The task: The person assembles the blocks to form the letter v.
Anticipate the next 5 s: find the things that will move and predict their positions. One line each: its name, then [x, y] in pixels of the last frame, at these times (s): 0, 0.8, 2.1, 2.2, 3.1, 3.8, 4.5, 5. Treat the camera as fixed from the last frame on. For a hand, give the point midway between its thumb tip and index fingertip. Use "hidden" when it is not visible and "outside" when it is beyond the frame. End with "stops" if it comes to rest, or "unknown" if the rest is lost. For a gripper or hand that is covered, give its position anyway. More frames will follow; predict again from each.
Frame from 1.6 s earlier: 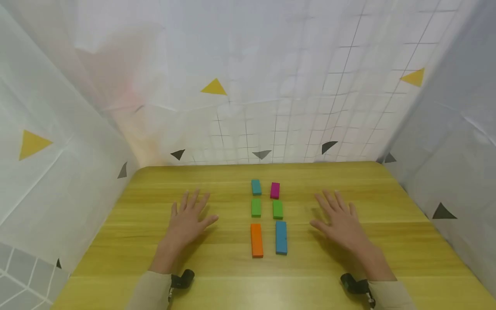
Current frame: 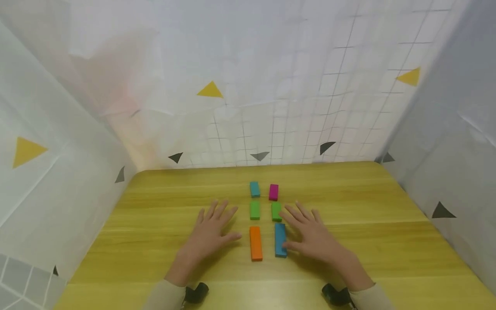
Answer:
left hand: [243, 221] [258, 233] [264, 245] [264, 245] [266, 241] [268, 245] [268, 251] [268, 251]
right hand: [286, 229] [282, 238] [282, 242] stops

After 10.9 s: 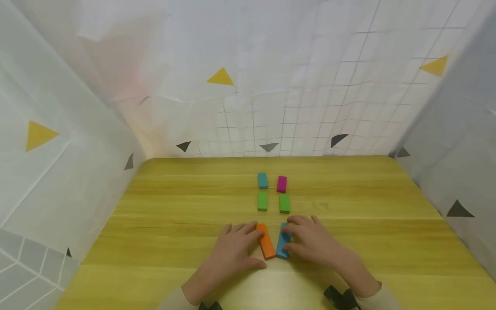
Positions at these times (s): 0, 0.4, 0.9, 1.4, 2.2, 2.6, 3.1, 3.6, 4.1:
left hand: [271, 249] [270, 248] [273, 255] [281, 266] [287, 269] stops
right hand: [287, 240] [288, 237] [288, 223] [287, 216] [289, 205] stops

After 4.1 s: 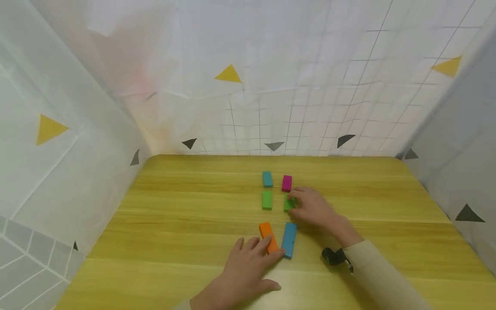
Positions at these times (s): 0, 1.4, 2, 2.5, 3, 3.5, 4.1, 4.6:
short green block: [289, 203] [294, 211] stops
right hand: [294, 207] [298, 215] stops

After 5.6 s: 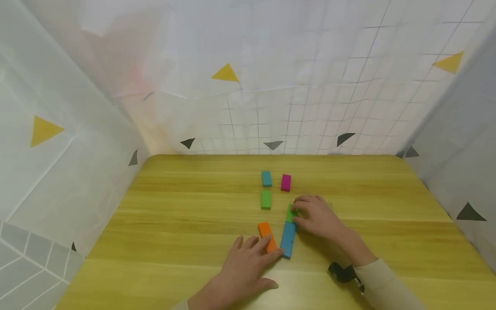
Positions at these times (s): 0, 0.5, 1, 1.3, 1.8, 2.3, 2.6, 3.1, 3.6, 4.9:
right hand: [297, 216] [298, 206] [296, 193] [294, 187] [291, 182] [291, 186] [292, 186] [291, 186] [291, 187] [295, 189]

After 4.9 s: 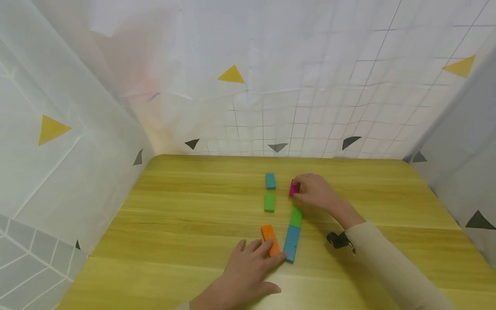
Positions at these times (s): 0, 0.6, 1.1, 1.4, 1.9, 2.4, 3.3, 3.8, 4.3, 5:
short magenta block: [295, 189] [297, 192] [299, 194] [300, 197] stops
right hand: [299, 191] [301, 196] [302, 198] [304, 200] [304, 203] stops

